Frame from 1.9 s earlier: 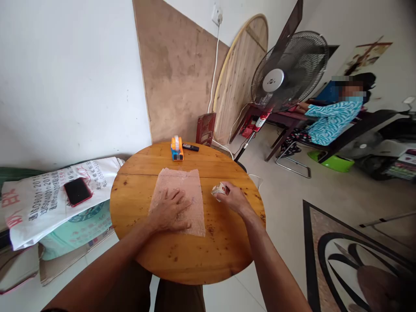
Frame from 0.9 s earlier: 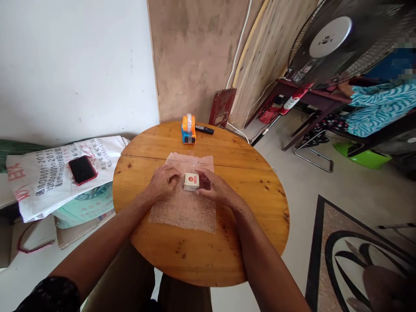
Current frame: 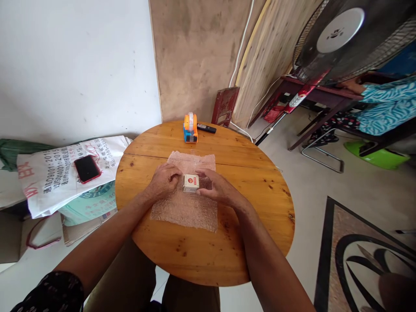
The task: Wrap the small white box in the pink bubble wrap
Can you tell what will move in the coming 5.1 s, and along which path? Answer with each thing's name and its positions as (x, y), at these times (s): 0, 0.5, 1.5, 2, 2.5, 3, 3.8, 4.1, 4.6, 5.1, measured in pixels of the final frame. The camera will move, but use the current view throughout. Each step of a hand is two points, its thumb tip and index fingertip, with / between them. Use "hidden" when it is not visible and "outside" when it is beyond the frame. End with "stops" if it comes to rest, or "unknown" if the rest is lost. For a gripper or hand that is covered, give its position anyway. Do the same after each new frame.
pink bubble wrap sheet: (187, 191) (187, 191) (187, 191) (187, 191) (192, 180) stops
left hand: (175, 177)/(182, 177) (175, 177)/(182, 177) (174, 177)/(181, 177) (173, 221)/(175, 215) (177, 194)/(179, 197) (186, 175)/(182, 173) (187, 177)/(181, 174) (190, 181)/(186, 177) (189, 181)/(186, 176) (181, 179)/(179, 174)
right hand: (198, 192)/(193, 172) (198, 192)/(193, 174) (194, 194)/(191, 174) (209, 176)/(203, 175) (203, 193)/(199, 180) (206, 179)/(206, 183) (205, 180)/(207, 183) (206, 182)/(205, 183) (209, 181)/(202, 178) (190, 194)/(192, 184)

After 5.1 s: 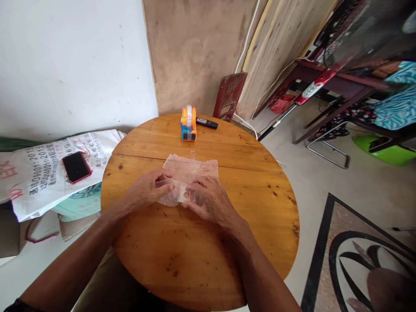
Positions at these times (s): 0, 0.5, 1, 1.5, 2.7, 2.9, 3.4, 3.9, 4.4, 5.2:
pink bubble wrap sheet: (188, 182) (186, 182) (185, 179) (190, 178) (200, 186) (201, 187) (200, 186) (195, 183) (194, 176) (195, 185)
left hand: (174, 186)/(173, 178) (168, 188)/(165, 183) (169, 186)/(161, 188) (179, 184)/(177, 182) (186, 191)/(188, 194) (186, 191)/(187, 195) (188, 191)/(187, 195) (189, 192)/(189, 194) (191, 193)/(192, 180) (189, 194)/(195, 173)
right hand: (184, 204)/(186, 192) (183, 202)/(185, 192) (183, 198)/(180, 191) (183, 198)/(180, 191) (223, 200)/(224, 195) (217, 199)/(218, 193) (206, 193)/(211, 179) (191, 187)/(199, 174) (196, 194)/(199, 174) (203, 157)/(197, 149)

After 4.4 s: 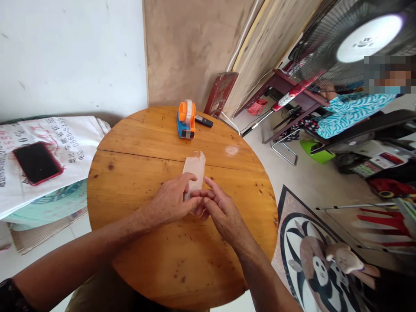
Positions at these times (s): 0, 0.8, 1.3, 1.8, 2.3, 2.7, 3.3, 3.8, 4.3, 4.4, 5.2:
pink bubble wrap sheet: (193, 177) (194, 184) (195, 186) (194, 187) (193, 187) (193, 187) (194, 186) (194, 185) (193, 184) (193, 184) (193, 193)
left hand: (195, 197)/(195, 182) (193, 197)/(200, 176) (193, 199)/(197, 172) (193, 198)/(200, 175) (193, 198)/(201, 191) (193, 198)/(201, 190) (193, 198)/(201, 189) (193, 198)/(199, 192) (191, 197)/(195, 199) (191, 197)/(195, 197) (187, 195)/(184, 186)
right hand: (202, 198)/(202, 176) (205, 158)/(198, 148) (203, 160)/(199, 161) (192, 162)/(193, 163) (195, 167)/(200, 160) (194, 168)/(200, 167) (196, 162)/(196, 165) (196, 156)/(198, 165) (194, 155)/(197, 164) (194, 154)/(197, 163) (200, 174)/(202, 186)

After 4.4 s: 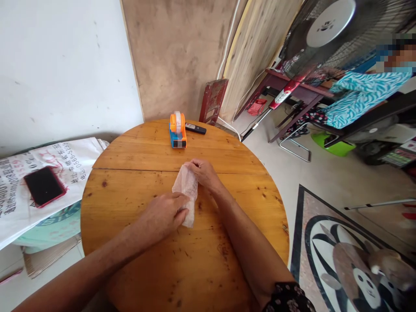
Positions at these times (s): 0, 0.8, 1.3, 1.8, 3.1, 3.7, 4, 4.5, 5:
pink bubble wrap sheet: (186, 193) (183, 203) (185, 213) (182, 218) (186, 200) stops
left hand: (183, 208)/(189, 208) (179, 206)/(175, 197) (181, 207)/(181, 204) (176, 221)/(185, 202) (182, 197)/(179, 190) (183, 206)/(189, 194) (185, 207)/(190, 196) (185, 206)/(186, 201) (184, 200)/(181, 193)
right hand: (186, 163)/(191, 172) (186, 183)/(190, 195) (187, 209)/(183, 214) (185, 226)/(177, 224) (191, 186)/(190, 188) (189, 186)/(187, 189) (187, 186)/(186, 189) (190, 185)/(190, 188) (191, 191)/(188, 190)

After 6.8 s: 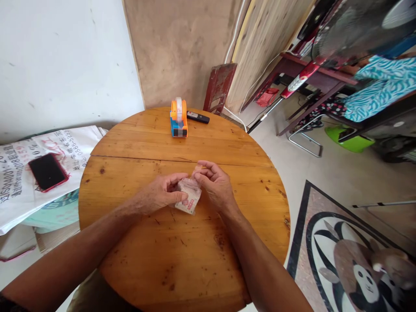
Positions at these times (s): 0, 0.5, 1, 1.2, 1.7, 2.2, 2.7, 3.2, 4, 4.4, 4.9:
small white box: (188, 198) (186, 195) (183, 191) (183, 191) (180, 190) (180, 190) (183, 189) stops
pink bubble wrap sheet: (188, 195) (186, 193) (181, 191) (181, 192) (178, 191) (179, 190) (182, 190) stops
left hand: (191, 197)/(198, 180) (184, 190)/(190, 183) (185, 185)/(187, 185) (181, 185)/(185, 182) (181, 182)/(185, 181) (182, 181)/(184, 183) (183, 182)/(185, 182) (177, 179)/(179, 172) (180, 182)/(180, 172) stops
right hand: (195, 174)/(199, 163) (189, 178)/(189, 171) (189, 182)/(182, 181) (189, 183)/(181, 182) (186, 184)/(181, 185) (188, 188)/(183, 189) (190, 188)/(186, 187) (196, 185)/(191, 181) (193, 186)/(189, 181) (189, 187)/(189, 180) (193, 194)/(190, 175)

